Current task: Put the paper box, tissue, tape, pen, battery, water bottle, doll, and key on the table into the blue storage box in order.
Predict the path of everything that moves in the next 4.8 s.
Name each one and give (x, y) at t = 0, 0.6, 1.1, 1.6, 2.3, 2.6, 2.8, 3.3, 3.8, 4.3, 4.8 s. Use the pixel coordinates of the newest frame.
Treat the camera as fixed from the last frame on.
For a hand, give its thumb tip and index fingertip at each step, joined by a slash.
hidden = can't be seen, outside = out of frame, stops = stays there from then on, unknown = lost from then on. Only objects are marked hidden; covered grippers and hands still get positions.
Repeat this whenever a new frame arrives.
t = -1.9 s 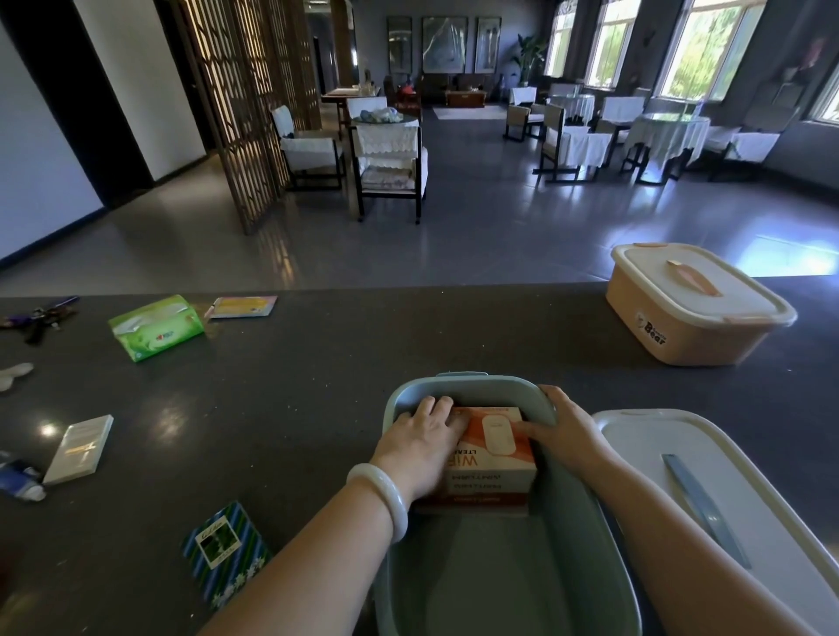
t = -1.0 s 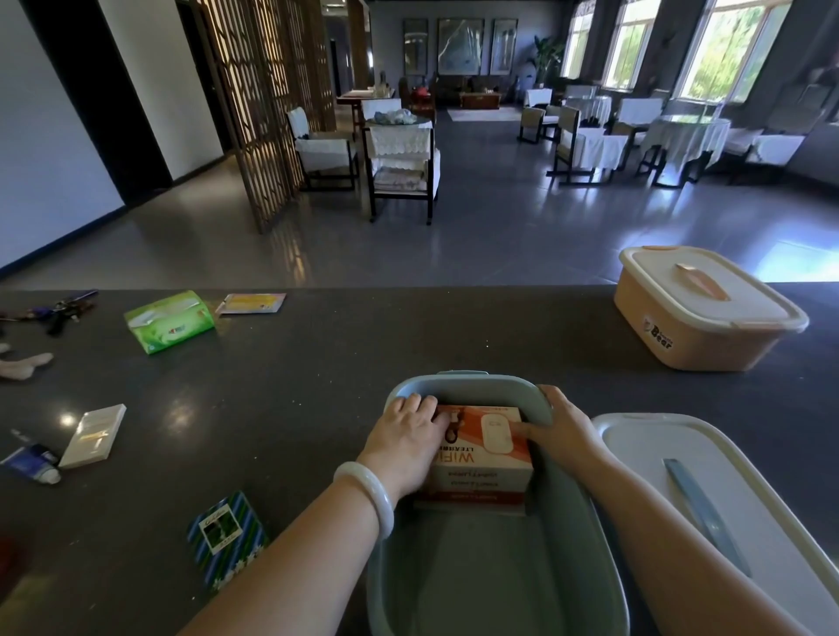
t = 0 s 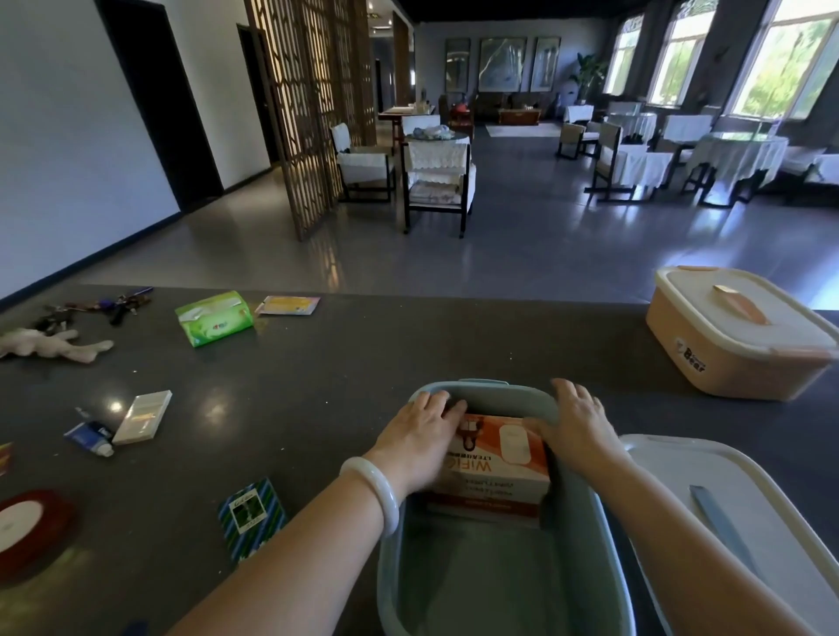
green and blue striped box: (252, 519) (252, 519) (252, 519) (223, 485) (212, 434) (219, 415) (244, 395) (453, 390) (456, 434) (454, 430) (456, 421)
small cream box: (143, 416) (143, 416) (143, 416) (143, 416) (142, 414) (187, 402) (234, 385) (389, 380) (407, 402) (413, 403) (430, 394)
left hand: (455, 455)/(468, 391) (308, 454)/(281, 411) (186, 506)/(159, 469) (176, 456)/(160, 431) (163, 425)/(142, 407) (204, 414)/(179, 396) (249, 398)/(221, 374) (416, 404)/(386, 359) (430, 421)/(395, 375) (434, 423)/(400, 375) (454, 419)/(421, 365)
right hand: (525, 419)/(552, 377) (326, 424)/(333, 371) (257, 539)/(221, 457) (240, 523)/(228, 439) (232, 481)/(249, 394) (246, 464)/(263, 375) (272, 446)/(288, 357) (452, 435)/(484, 349) (457, 476)/(463, 388) (459, 477)/(468, 389) (487, 420)/(497, 385)

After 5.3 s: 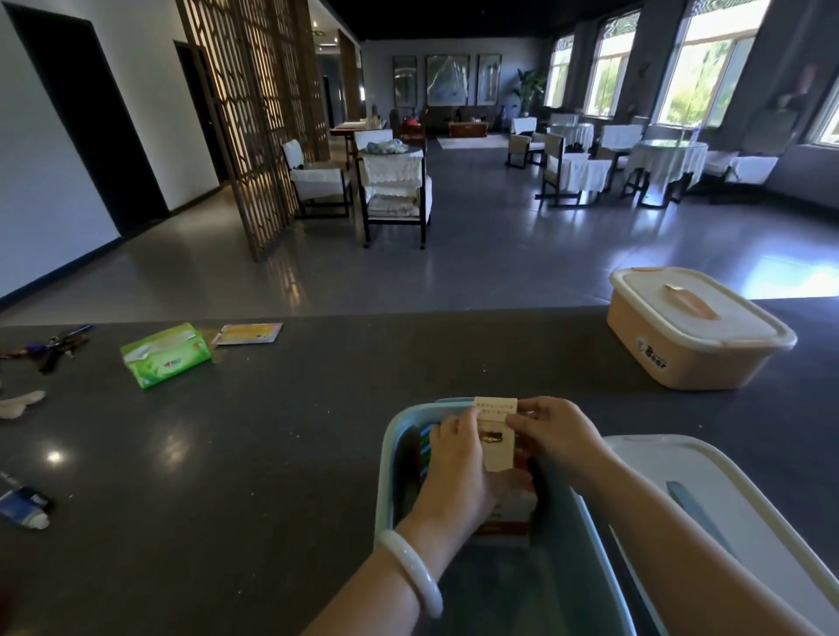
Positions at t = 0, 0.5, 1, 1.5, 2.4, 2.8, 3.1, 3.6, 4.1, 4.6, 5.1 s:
small cream box: (494, 433) (502, 450) (506, 460) stops
left hand: (532, 467)/(486, 395) (517, 497)/(491, 395) (517, 482)/(495, 404) (517, 484)/(497, 409) (513, 478)/(501, 420) (517, 473)/(496, 412) (455, 415)/(433, 383) (311, 450)/(288, 422) (184, 418)/(171, 394) (165, 366)/(153, 348) (182, 363)/(161, 327)
right hand: (507, 417)/(507, 410) (515, 422)/(517, 410) (533, 434)/(530, 404) (527, 433)/(530, 403) (524, 442)/(530, 405) (519, 437)/(527, 407) (492, 401)/(505, 375) (350, 420)/(356, 399) (238, 401)/(247, 401) (214, 358)/(230, 348) (225, 334)/(241, 317)

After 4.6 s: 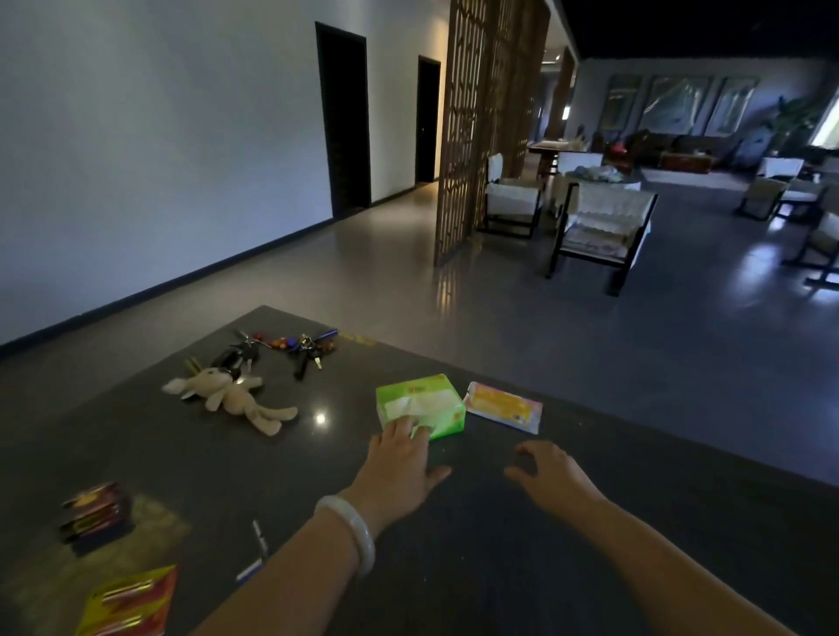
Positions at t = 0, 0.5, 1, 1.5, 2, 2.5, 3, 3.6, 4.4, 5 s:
green tissue pack: (421, 407) (426, 408) (448, 472) (465, 618) outside outside hidden hidden hidden hidden
flat pink and yellow packet: (503, 407) (492, 400) (519, 475) (561, 596) outside outside outside outside outside outside
left hand: (450, 463)/(431, 423) (436, 432)/(417, 372) (458, 515)/(436, 430) outside/(442, 538) outside/(445, 570) outside/(473, 613) outside unknown
right hand: (504, 468)/(513, 451) (480, 402)/(494, 380) (508, 493)/(518, 453) outside/(570, 564) outside/(588, 624) outside outside unknown

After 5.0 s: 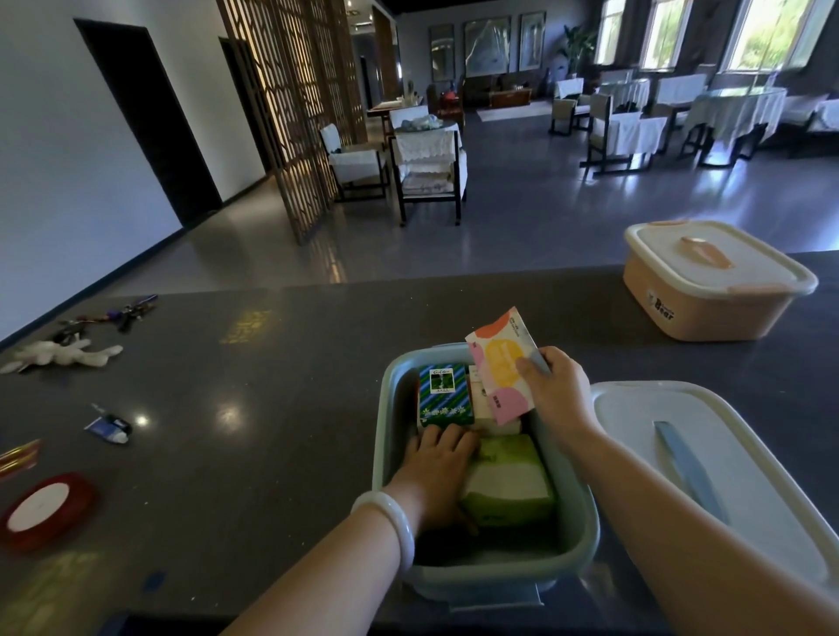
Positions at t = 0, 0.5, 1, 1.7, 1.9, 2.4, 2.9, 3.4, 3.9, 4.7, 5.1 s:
green tissue pack: (503, 479) (502, 481) (504, 480) (502, 508) stops
flat pink and yellow packet: (506, 365) (505, 365) (506, 366) (501, 371) (479, 416) (489, 454) (499, 465) stops
left hand: (475, 524)/(478, 440) (468, 516)/(475, 436) (477, 527)/(473, 447) (455, 465)/(454, 411) (442, 446)/(432, 376) (454, 483)/(466, 398) (477, 490)/(478, 419) (477, 500)/(474, 435) (482, 507)/(474, 433) (473, 501)/(475, 437) (472, 477)/(479, 430)
right hand: (521, 356)/(522, 362) (520, 356)/(521, 359) (520, 357)/(520, 359) (512, 358)/(512, 363) (484, 401)/(486, 402) (478, 432)/(475, 428) (512, 374)/(506, 368) (517, 378)/(522, 349) (518, 381)/(522, 353) (515, 383)/(521, 353) (517, 389)/(525, 356)

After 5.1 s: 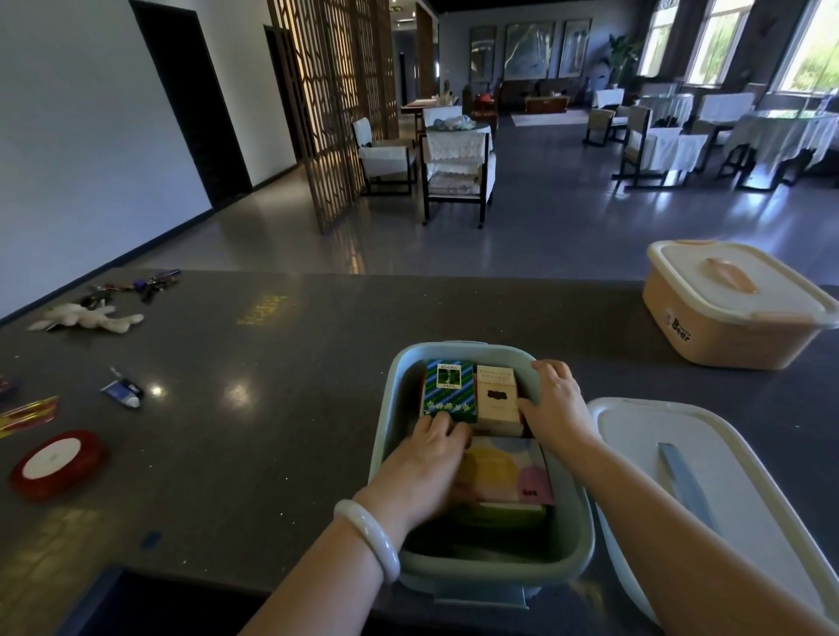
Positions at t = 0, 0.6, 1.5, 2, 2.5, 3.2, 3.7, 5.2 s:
red tape roll: (55, 462) (55, 462) (55, 462) (50, 461) (67, 464) (249, 380) (411, 373) (397, 446)
left hand: (465, 476)/(477, 430) (386, 410)/(374, 392) (77, 466)/(48, 436) (25, 500)/outside (45, 488)/(20, 458) (225, 416)/(223, 398) (375, 429)/(376, 409) (386, 432)/(380, 412)
right hand: (520, 394)/(531, 361) (484, 381)/(487, 360) (136, 414)/(157, 377) (63, 462)/(93, 429) (74, 458)/(97, 432) (252, 377)/(273, 356) (421, 373)/(438, 354) (391, 456)/(400, 439)

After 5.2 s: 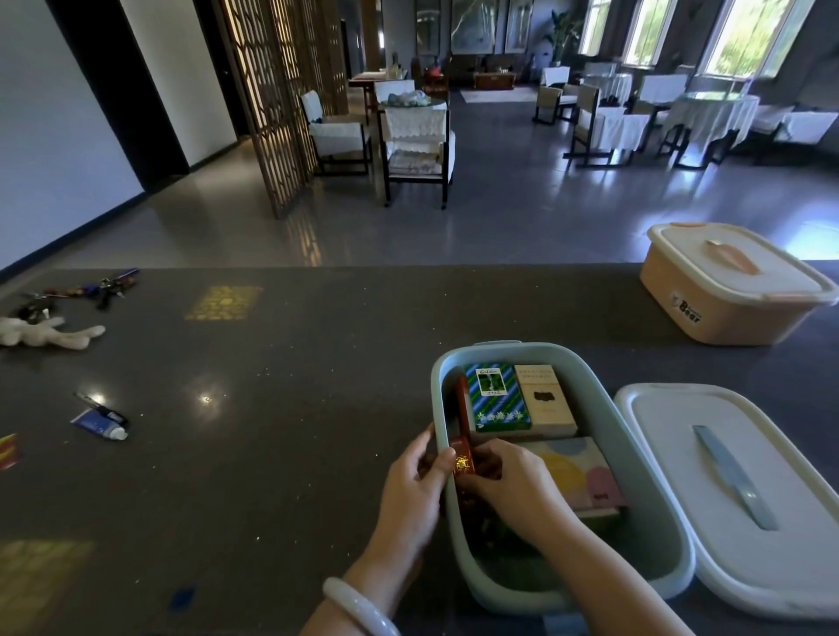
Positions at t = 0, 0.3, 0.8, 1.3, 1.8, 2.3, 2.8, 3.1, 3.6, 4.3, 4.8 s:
red tape roll: (463, 462) (464, 463) (465, 469) (470, 491) stops
black pen: (102, 409) (102, 409) (102, 409) (102, 409) (102, 409) (102, 409) (97, 400) (129, 403) (182, 390) (461, 337) (503, 365)
small blue tube: (100, 425) (100, 425) (100, 425) (100, 425) (100, 425) (100, 425) (96, 422) (100, 446) (115, 477) (378, 398) (421, 396)
left hand: (452, 448)/(432, 424) (453, 449)/(434, 423) (458, 449)/(446, 425) (334, 473)/(319, 439) (116, 511)/(100, 481) (108, 441)/(75, 409) (123, 426)/(80, 403) (120, 448)/(86, 418) (132, 474)/(120, 467) (436, 388)/(429, 384) (509, 394)/(492, 391)
right hand: (458, 473)/(462, 453) (460, 475)/(465, 456) (465, 463)/(469, 444) (341, 450)/(326, 411) (174, 475)/(158, 451) (101, 421)/(106, 406) (110, 404)/(109, 393) (143, 405)/(139, 399) (200, 396)/(197, 392) (488, 353)/(484, 347) (529, 366)/(527, 363)

